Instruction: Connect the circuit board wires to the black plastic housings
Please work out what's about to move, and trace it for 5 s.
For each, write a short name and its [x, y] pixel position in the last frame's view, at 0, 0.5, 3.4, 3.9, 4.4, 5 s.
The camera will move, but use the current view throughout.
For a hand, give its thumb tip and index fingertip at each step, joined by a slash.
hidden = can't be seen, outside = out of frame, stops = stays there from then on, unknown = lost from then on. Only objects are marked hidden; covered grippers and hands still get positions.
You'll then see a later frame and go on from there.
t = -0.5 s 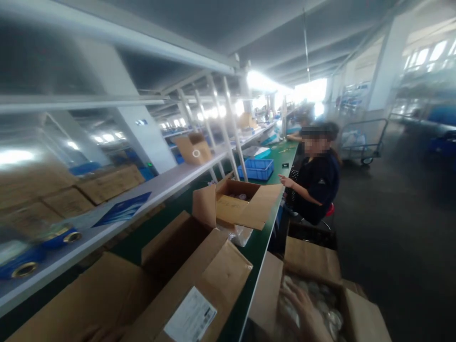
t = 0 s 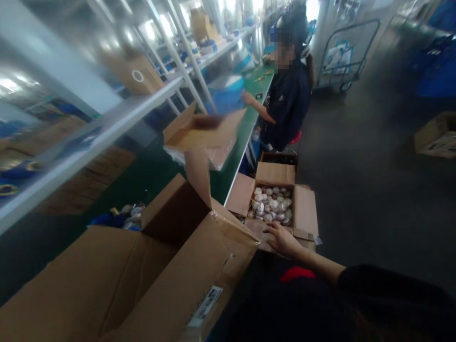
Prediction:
empty cardboard box with white label: hidden outside hidden hidden hidden [414, 292]
orange tape dispenser: hidden hidden hidden hidden [394, 275] [397, 286]
right hand: [272, 238]/[265, 232] outside/[318, 336] unknown

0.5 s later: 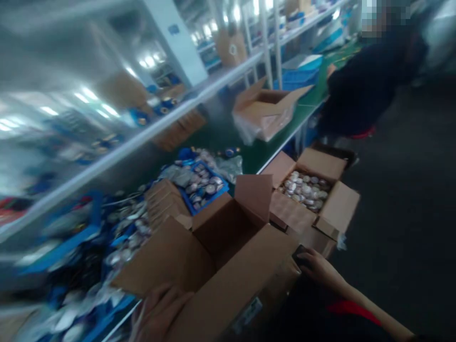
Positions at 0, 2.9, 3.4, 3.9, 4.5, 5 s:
empty cardboard box with white label: [224, 266] hidden hidden hidden [434, 325] [434, 325]
orange tape dispenser: hidden hidden hidden [403, 268] [413, 309] outside

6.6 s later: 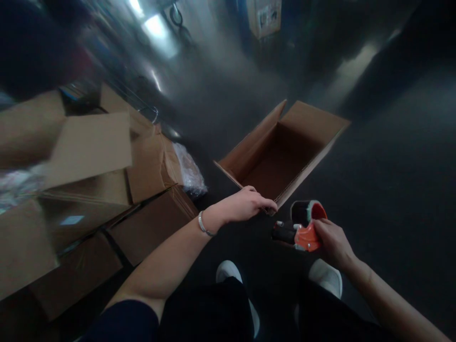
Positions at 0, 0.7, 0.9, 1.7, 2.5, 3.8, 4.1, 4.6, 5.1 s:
empty cardboard box with white label: [279, 157] [279, 160] [279, 159] [278, 160] [274, 164] [260, 178] [255, 189] [294, 188] [290, 190]
orange tape dispenser: [301, 228] [289, 225] [288, 224] [294, 229] [328, 207] [328, 191] [354, 195] [366, 212] [376, 218]
left hand: [260, 208]/[278, 212] [264, 211]/[277, 211] [266, 210]/[277, 209] [268, 208]/[274, 208] [250, 214]/[250, 216] [231, 228]/[243, 218] [222, 240]/[235, 231] [300, 178]/[300, 168] [342, 178]/[316, 182]
right hand: [304, 235]/[310, 235] [295, 238]/[288, 230] [292, 237]/[287, 231] [301, 245]/[294, 239] [332, 220]/[336, 218] [338, 203]/[337, 200] [359, 211]/[357, 205] [371, 227]/[372, 227] [385, 234]/[380, 236]

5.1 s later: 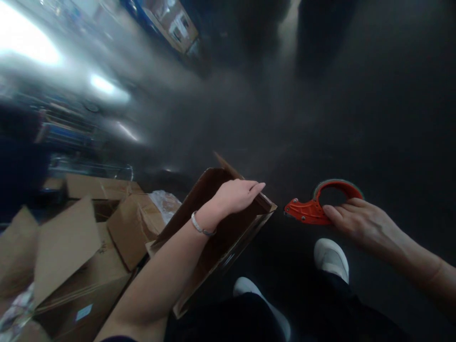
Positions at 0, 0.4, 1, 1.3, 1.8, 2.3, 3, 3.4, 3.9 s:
empty cardboard box with white label: [212, 228] [210, 223] [210, 225] [202, 219] [198, 218] [200, 218] [195, 210] [198, 206] [206, 211]
orange tape dispenser: [322, 203] [320, 201] [288, 229] [285, 195] [276, 181] [268, 198] [269, 175] [271, 174] [258, 219]
left hand: [267, 184]/[257, 190] [267, 220]/[253, 210] [245, 270]/[252, 270] [219, 281]/[224, 280] [220, 276]/[225, 262] [203, 288]/[215, 272] [246, 236]/[226, 200] [241, 220]/[245, 212] [227, 280]/[234, 271]
right hand: [334, 218]/[331, 221] [332, 215]/[330, 219] [301, 231]/[301, 233] [293, 209]/[293, 205] [285, 193]/[286, 188] [279, 199]/[279, 198] [277, 187]/[280, 184] [279, 185]/[282, 182] [270, 225]/[271, 222]

